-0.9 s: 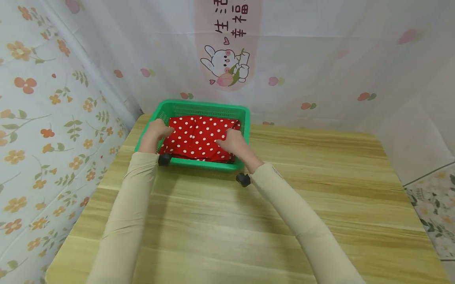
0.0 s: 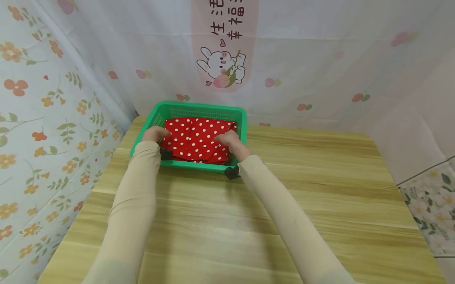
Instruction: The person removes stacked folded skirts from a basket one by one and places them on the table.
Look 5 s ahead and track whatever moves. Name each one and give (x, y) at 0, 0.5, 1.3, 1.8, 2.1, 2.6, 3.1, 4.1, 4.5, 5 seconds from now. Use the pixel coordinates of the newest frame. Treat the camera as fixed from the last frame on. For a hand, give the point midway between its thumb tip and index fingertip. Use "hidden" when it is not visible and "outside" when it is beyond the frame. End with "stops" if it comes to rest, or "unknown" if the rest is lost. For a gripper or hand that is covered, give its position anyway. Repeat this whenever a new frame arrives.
red polka-dot skirt: (198, 141) (198, 141) (196, 140) (196, 139) (195, 136) (195, 135) (195, 138) (195, 139) (194, 135) (201, 124)
left hand: (167, 135) (169, 139) (172, 137) (171, 131) (169, 126) (168, 124) (168, 128) (168, 130) (168, 126) (173, 115)
right hand: (223, 138) (224, 138) (223, 144) (224, 140) (224, 139) (224, 137) (223, 141) (224, 140) (224, 133) (230, 119)

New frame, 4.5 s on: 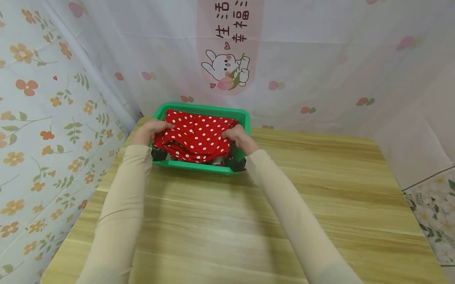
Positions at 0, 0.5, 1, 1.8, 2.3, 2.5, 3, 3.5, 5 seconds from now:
red polka-dot skirt: (197, 136) (204, 125) (222, 120) (266, 127) (286, 134) (293, 137) (302, 143) (300, 152) (292, 160)
left hand: (172, 127) (177, 117) (195, 110) (236, 115) (257, 123) (264, 125) (276, 132) (275, 143) (264, 156)
right hand: (227, 134) (233, 121) (254, 115) (299, 124) (321, 131) (329, 134) (338, 140) (332, 152) (324, 163)

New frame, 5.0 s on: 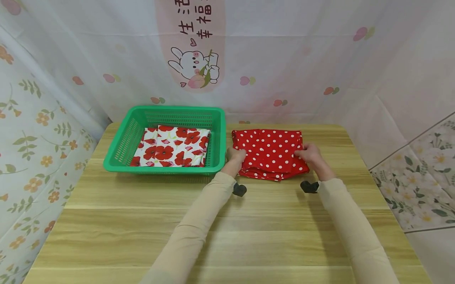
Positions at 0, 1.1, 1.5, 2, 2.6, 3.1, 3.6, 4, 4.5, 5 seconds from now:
left hand: (242, 152) (255, 134) (249, 127) (228, 124) (202, 126) (181, 129) (158, 133) (147, 142) (145, 144) (145, 149)
right hand: (300, 153) (293, 136) (279, 132) (265, 129) (247, 129) (229, 132) (211, 138) (201, 142) (200, 144) (200, 147)

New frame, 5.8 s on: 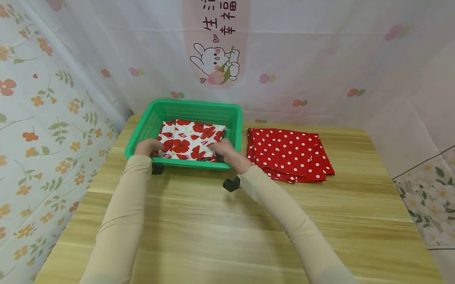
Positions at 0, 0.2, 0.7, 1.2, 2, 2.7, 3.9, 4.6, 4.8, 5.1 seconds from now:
left hand: (162, 150) (166, 154) (167, 148) (166, 151) (161, 151) (164, 147) (162, 142) (166, 131) (167, 129) (168, 127)
right hand: (214, 145) (213, 145) (213, 146) (212, 145) (212, 146) (212, 146) (212, 142) (216, 135) (217, 134) (220, 132)

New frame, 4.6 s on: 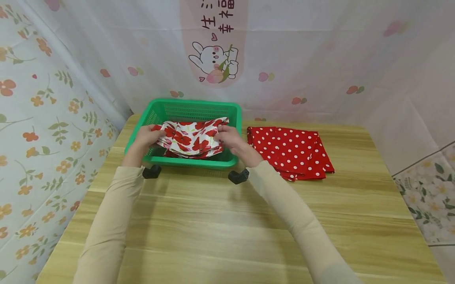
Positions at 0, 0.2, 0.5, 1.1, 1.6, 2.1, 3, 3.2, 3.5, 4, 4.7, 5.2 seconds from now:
white skirt with red flowers: (191, 138) (191, 137) (193, 136) (199, 141) (200, 141) (202, 142) (203, 142) (203, 141) (201, 135) (194, 136) (181, 152) (170, 172)
left hand: (166, 130) (166, 128) (167, 126) (175, 142) (179, 142) (180, 146) (185, 141) (185, 139) (184, 131) (174, 128) (159, 144) (145, 165)
right hand: (215, 134) (217, 132) (219, 130) (222, 133) (222, 135) (222, 136) (222, 136) (222, 135) (223, 129) (221, 132) (212, 154) (203, 180)

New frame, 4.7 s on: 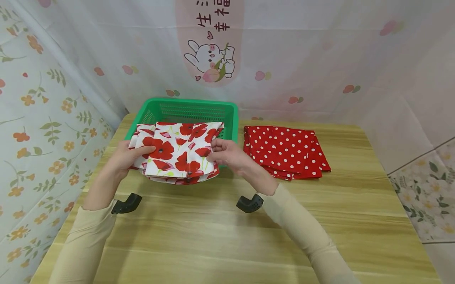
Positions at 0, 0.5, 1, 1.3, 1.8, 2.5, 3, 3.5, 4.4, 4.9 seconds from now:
white skirt with red flowers: (176, 151) (165, 172) (157, 195) (157, 205) (164, 208) stops
left hand: (155, 144) (140, 165) (132, 189) (134, 200) (144, 203) (143, 203) (136, 208) (133, 213) (142, 170) (143, 159)
right hand: (209, 153) (199, 180) (191, 208) (191, 219) (194, 222) (196, 221) (202, 221) (206, 223) (201, 189) (205, 170)

